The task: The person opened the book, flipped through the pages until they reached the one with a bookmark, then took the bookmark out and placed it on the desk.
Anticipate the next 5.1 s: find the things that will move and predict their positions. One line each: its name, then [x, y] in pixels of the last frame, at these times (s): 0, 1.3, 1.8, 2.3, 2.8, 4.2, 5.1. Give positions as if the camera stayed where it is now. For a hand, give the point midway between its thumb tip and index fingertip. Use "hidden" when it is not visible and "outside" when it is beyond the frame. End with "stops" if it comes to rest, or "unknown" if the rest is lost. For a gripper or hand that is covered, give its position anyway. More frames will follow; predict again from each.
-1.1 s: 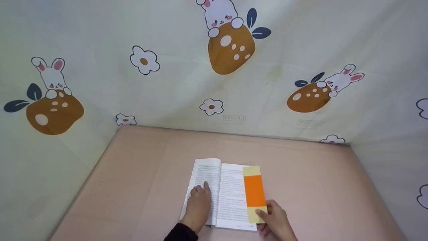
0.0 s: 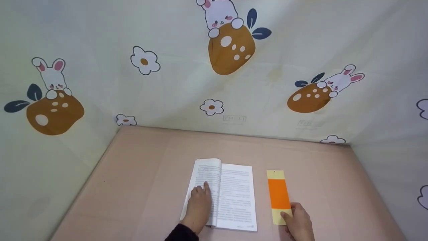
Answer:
paperback book: [219, 195] [219, 195] [218, 194] [221, 192] [232, 193] [234, 195] [235, 197]
left hand: [201, 194] [202, 197] [203, 194] [193, 185] [222, 193] [247, 205] [250, 211]
right hand: [284, 213] [237, 208] [235, 206] [235, 200] [237, 199] [247, 201] [253, 209]

